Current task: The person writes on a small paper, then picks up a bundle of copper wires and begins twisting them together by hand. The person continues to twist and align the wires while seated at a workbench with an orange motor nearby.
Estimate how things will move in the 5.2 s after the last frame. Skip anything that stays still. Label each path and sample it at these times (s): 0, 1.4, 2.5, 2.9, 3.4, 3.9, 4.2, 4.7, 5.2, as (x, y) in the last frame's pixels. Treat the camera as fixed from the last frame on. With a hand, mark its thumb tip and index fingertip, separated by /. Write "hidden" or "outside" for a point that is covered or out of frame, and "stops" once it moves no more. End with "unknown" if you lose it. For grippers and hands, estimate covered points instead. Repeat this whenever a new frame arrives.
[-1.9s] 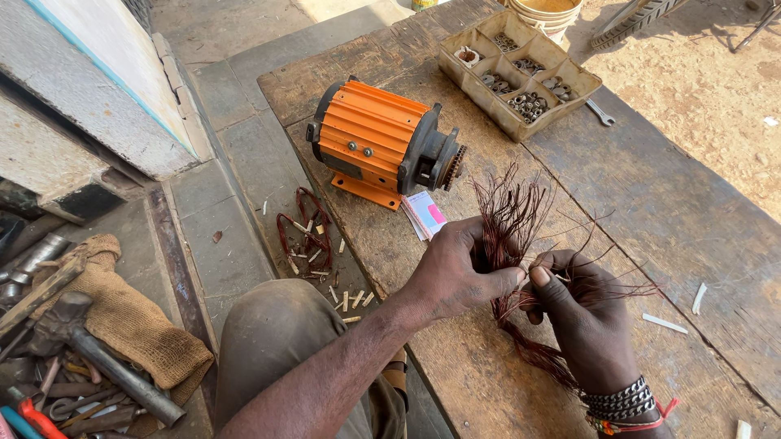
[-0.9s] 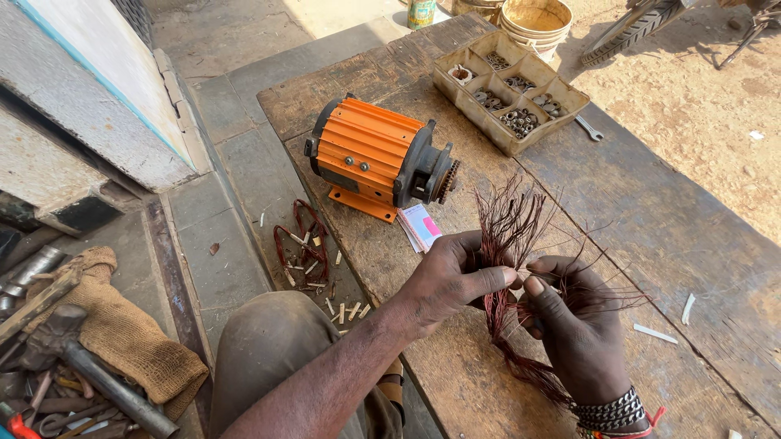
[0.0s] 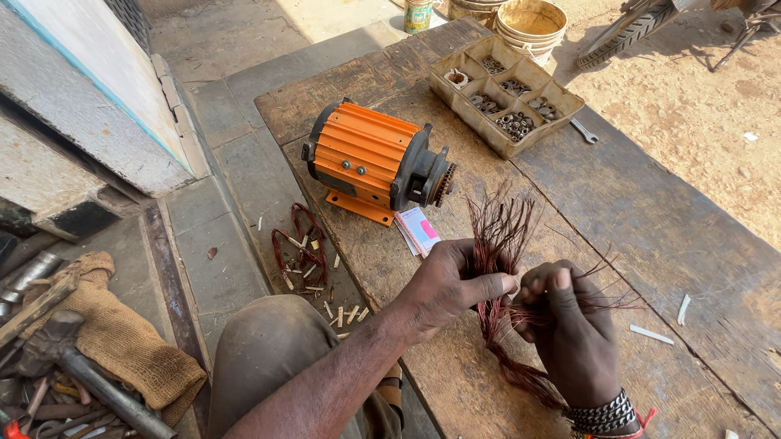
left hand: (511, 284)/(509, 275) (509, 288)/(503, 276) (514, 287)/(511, 290) (514, 283)/(508, 282) (516, 287)/(512, 286) (512, 289)/(505, 281) (501, 267)/(495, 270) (504, 280)/(507, 270) (509, 284)/(511, 279)
right hand: (560, 274)/(543, 287) (526, 284)/(518, 283) (538, 280)/(533, 268) (568, 270)/(548, 283) (548, 279)/(538, 276) (528, 286)/(522, 282) (555, 279)/(543, 277) (522, 292)/(517, 280) (514, 297)/(510, 297)

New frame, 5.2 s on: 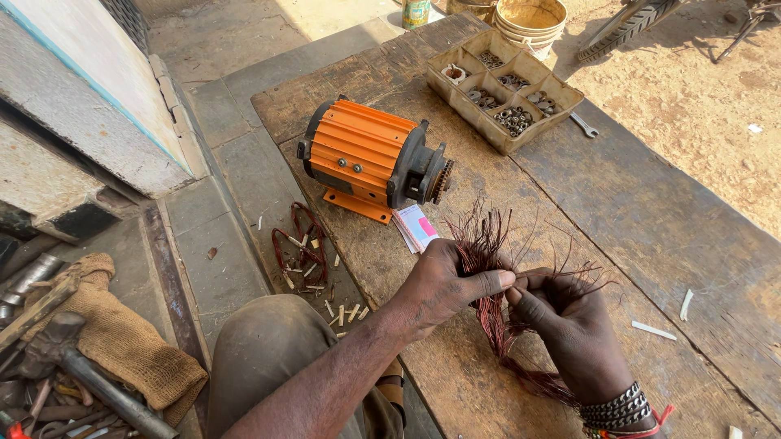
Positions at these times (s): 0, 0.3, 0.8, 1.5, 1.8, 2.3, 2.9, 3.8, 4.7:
right hand: (514, 293)/(509, 293) (515, 294)/(510, 290) (517, 292)/(511, 290) (532, 301)/(534, 297) (523, 302)/(521, 290) (514, 291)/(507, 296) (523, 298)/(522, 287) (517, 294)/(510, 293) (517, 299)/(510, 299)

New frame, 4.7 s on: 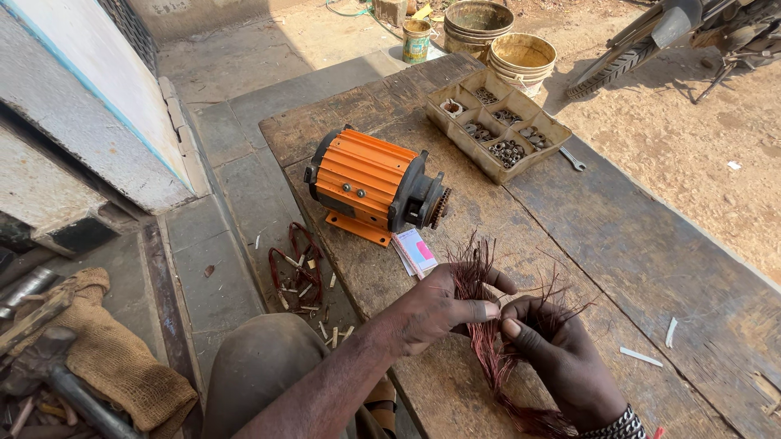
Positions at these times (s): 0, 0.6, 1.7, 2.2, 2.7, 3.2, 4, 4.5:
left hand: (495, 312)/(506, 291) (501, 309)/(501, 289) (498, 307)/(484, 257) (500, 311)/(492, 265) (500, 313)/(472, 254) (500, 313)/(482, 253) (499, 316)/(459, 248) (502, 313)/(476, 258)
right hand: (511, 322)/(504, 322) (509, 323)/(502, 322) (531, 325)/(526, 323) (511, 327)/(506, 321) (514, 324)/(507, 328) (510, 326)/(508, 330) (510, 324)/(506, 325) (508, 331)/(512, 324)

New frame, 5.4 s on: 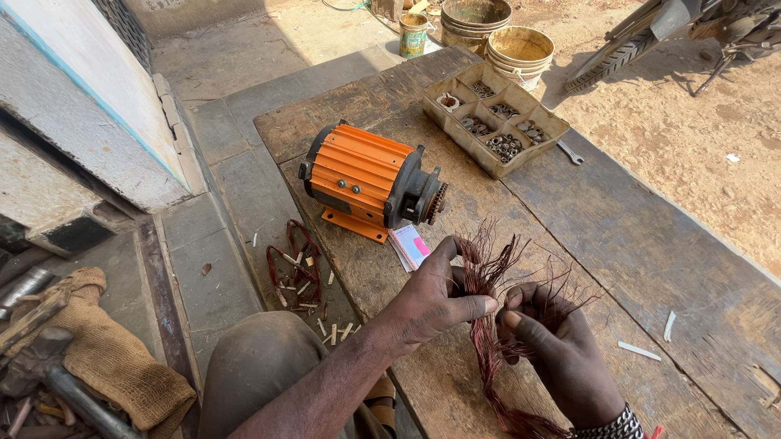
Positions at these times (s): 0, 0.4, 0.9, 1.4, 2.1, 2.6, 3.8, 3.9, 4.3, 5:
left hand: (495, 302)/(484, 254) (496, 302)/(485, 250) (497, 300)/(486, 258) (495, 297)/(488, 256) (493, 295)/(483, 257) (494, 297)/(483, 261) (494, 296)/(485, 268) stops
right hand: (507, 318)/(506, 311) (506, 319)/(500, 322) (517, 321)/(521, 315) (508, 313)/(504, 309) (520, 312)/(511, 304) (507, 317)/(501, 319) (509, 308)/(505, 310) stops

